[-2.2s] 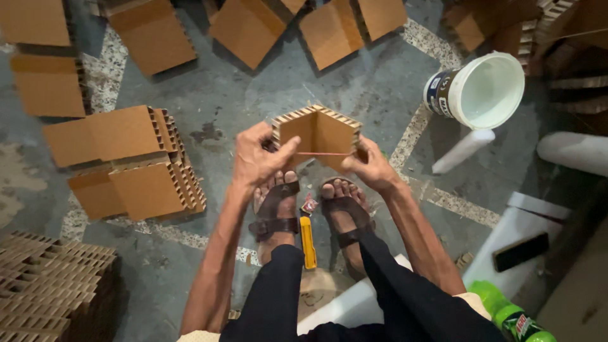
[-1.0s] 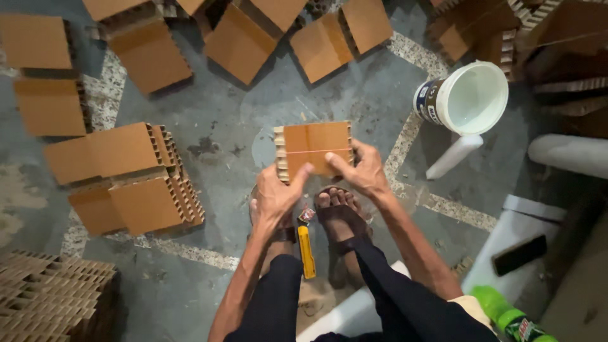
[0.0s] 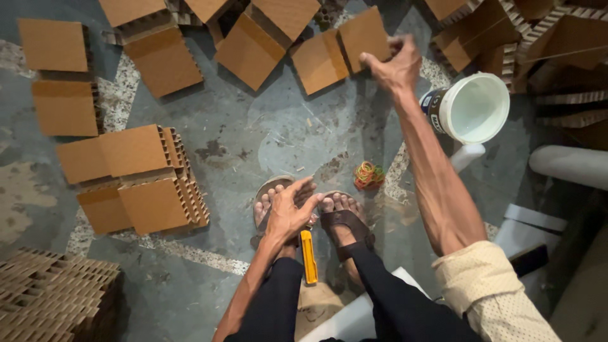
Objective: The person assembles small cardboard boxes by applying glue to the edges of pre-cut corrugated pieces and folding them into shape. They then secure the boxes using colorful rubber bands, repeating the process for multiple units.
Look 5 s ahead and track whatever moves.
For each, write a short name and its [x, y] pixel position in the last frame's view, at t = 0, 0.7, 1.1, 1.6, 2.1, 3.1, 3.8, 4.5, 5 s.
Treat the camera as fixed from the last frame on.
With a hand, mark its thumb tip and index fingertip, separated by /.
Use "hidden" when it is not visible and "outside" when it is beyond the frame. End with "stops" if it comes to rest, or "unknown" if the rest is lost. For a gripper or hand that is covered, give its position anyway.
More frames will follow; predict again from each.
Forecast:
folded honeycomb cardboard piece: [342, 51] [350, 163] [325, 150] [314, 153] [313, 153] stops
pink rubber band: hidden hidden hidden hidden hidden hidden [375, 174] [334, 187] [312, 136]
left hand: [319, 197]/[311, 179] [308, 181]/[304, 158] [302, 163]/[296, 148] [320, 167]/[294, 150] [325, 164]/[295, 148] [324, 165]/[298, 147] [324, 166]/[298, 146] [318, 197]/[325, 188] [271, 175]/[292, 136]
right hand: [367, 56]/[390, 46] [392, 181]/[389, 150] [338, 174]/[337, 146] [333, 175]/[328, 144] [342, 152]/[322, 140] [376, 172]/[379, 168] [378, 176]/[380, 172] [360, 192]/[358, 189] [329, 190]/[329, 136]

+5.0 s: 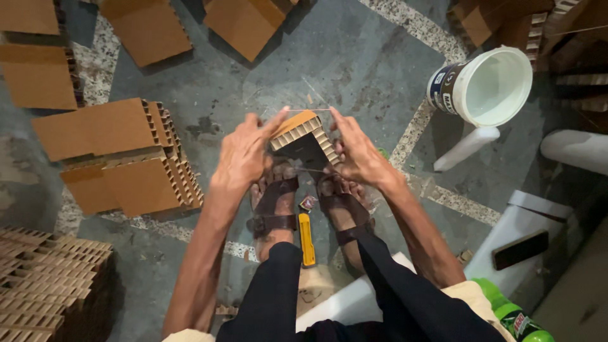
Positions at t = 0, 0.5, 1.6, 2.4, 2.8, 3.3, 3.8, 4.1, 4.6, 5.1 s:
folded honeycomb cardboard piece: [306, 133] [324, 143] [314, 140] outside hidden hidden hidden hidden hidden hidden
folded honeycomb cardboard piece: [249, 19] [249, 19] [249, 19] outside [292, 9] [310, 113] [315, 134] [317, 131] [314, 128] [310, 128]
pink rubber band: [308, 110] [322, 164] [317, 158] hidden hidden hidden hidden hidden hidden hidden
left hand: [264, 152]/[285, 110] [320, 161]/[304, 133] [302, 152]/[295, 144] [262, 30]/outside [253, 66]/[254, 41] [291, 125]/[291, 107] [301, 134]/[295, 111] [317, 133]/[295, 111] stops
right hand: [326, 168]/[326, 111] [329, 157]/[340, 140] [326, 160]/[328, 146] [517, 41]/[508, 40] [339, 98]/[329, 52] [323, 141]/[327, 128] [319, 150]/[325, 119] [335, 130]/[315, 103] [373, 137]/[382, 139] [375, 142]/[379, 141]

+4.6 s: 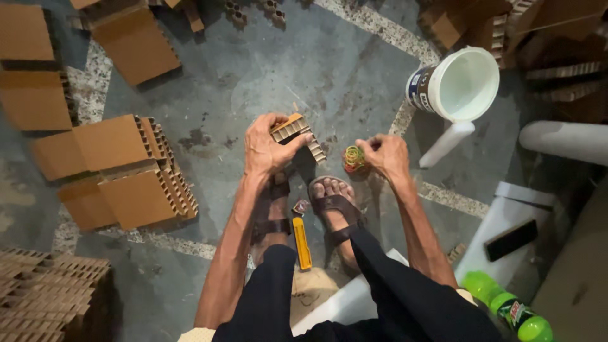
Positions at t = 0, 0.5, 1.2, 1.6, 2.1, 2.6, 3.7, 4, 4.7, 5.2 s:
yellow rubber band: hidden hidden hidden hidden hidden hidden [320, 163] [314, 171] [291, 172] [317, 154]
left hand: [307, 138]/[285, 122] [307, 140]/[286, 123] [305, 140]/[284, 123] [305, 140]/[284, 123] [305, 140]/[284, 123] [306, 141]/[284, 123] [309, 159]/[287, 126] [298, 179]/[308, 171] [253, 162]/[268, 115] [291, 146]/[282, 128]
right hand: [358, 141]/[368, 143] [360, 145]/[365, 144] [355, 144]/[359, 144] [355, 145]/[360, 146] [352, 145]/[357, 145] [352, 148]/[354, 142] [333, 164]/[332, 159] [338, 179]/[334, 178] [320, 175]/[309, 116] [318, 157]/[317, 143]

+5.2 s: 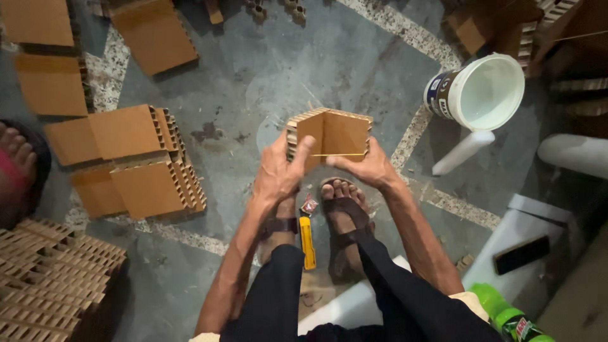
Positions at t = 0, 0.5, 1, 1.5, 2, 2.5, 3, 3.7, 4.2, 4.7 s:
folded honeycomb cardboard piece: hidden hidden outside outside [413, 100] hidden hidden hidden hidden hidden
folded honeycomb cardboard piece: hidden outside outside outside outside outside outside [318, 116] [317, 124] [316, 127]
yellow rubber band: [334, 155] [322, 161] hidden hidden hidden hidden hidden hidden hidden hidden
left hand: [310, 145]/[302, 126] [311, 150]/[299, 131] [323, 178]/[295, 134] [319, 178]/[304, 149] [293, 166]/[285, 150] outside outside [300, 133]/[298, 111] [314, 134]/[300, 115] [320, 129]/[300, 117]
right hand: [335, 158]/[335, 143] [329, 152]/[336, 147] [465, 47]/[456, 24] outside [431, 127]/[431, 123] [385, 111]/[379, 100] [352, 148]/[350, 133] [345, 130]/[345, 116] [327, 153]/[332, 115] [345, 124]/[324, 112]

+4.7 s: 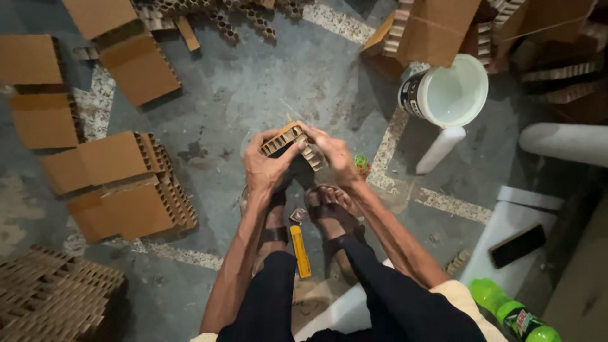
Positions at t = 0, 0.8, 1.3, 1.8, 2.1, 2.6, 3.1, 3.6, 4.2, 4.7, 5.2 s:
folded honeycomb cardboard piece: [295, 142] [298, 142] [293, 142] [293, 142] [293, 142] [298, 145] [303, 148] [308, 156] [283, 139] [294, 147] [305, 139]
folded honeycomb cardboard piece: [429, 28] [429, 28] [429, 28] [429, 28] [429, 28] [429, 28] [429, 28] [429, 28] [365, 111] [314, 107] [328, 95]
yellow rubber band: hidden hidden [316, 179] [293, 180] [293, 172] [296, 174] [307, 162] [310, 168] [290, 145] [298, 157] [306, 144]
left hand: [301, 143]/[281, 133] [306, 146]/[281, 133] [320, 182]/[309, 159] [251, 171]/[266, 129] [250, 161]/[269, 116] [263, 166]/[280, 131] [277, 159]/[273, 152] [294, 170]/[287, 156] [275, 155]/[270, 150] [282, 165]/[276, 153] [284, 192]/[282, 162]
right hand: [324, 137]/[304, 126] [352, 153]/[356, 151] [327, 179]/[328, 174] [333, 177]/[335, 131] [323, 175]/[318, 141] [319, 175]/[312, 126] [320, 176]/[317, 158] [316, 166]/[323, 156] [352, 125]/[373, 91] [324, 143]/[321, 109] [335, 134]/[349, 78]

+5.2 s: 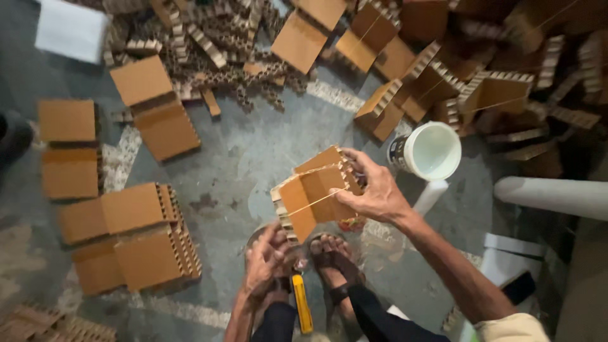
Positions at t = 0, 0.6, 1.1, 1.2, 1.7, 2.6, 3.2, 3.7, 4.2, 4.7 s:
folded honeycomb cardboard piece: [309, 199] [339, 185] hidden hidden hidden hidden hidden hidden hidden hidden
folded honeycomb cardboard piece: [328, 163] [360, 147] hidden hidden hidden hidden hidden hidden hidden hidden
folded honeycomb cardboard piece: [309, 27] [309, 27] [309, 27] [309, 27] [311, 24] [302, 210] [302, 196] [299, 200] stops
yellow rubber band: [310, 204] [338, 176] hidden hidden hidden hidden hidden hidden hidden hidden
left hand: [288, 251]/[285, 223] [303, 251]/[311, 244] [307, 256]/[315, 247] [306, 258]/[314, 250] [307, 269]/[313, 257] [289, 232]/[262, 190] [289, 201]/[285, 188] [303, 205]/[287, 194] stops
right hand: [334, 195]/[343, 152] [362, 172]/[367, 151] [319, 275]/[306, 253] [345, 207]/[332, 187] [338, 19]/outside [372, 198]/[361, 173] [316, 211]/[314, 184] [310, 220]/[310, 191] [321, 202]/[308, 193] [318, 203]/[307, 191]

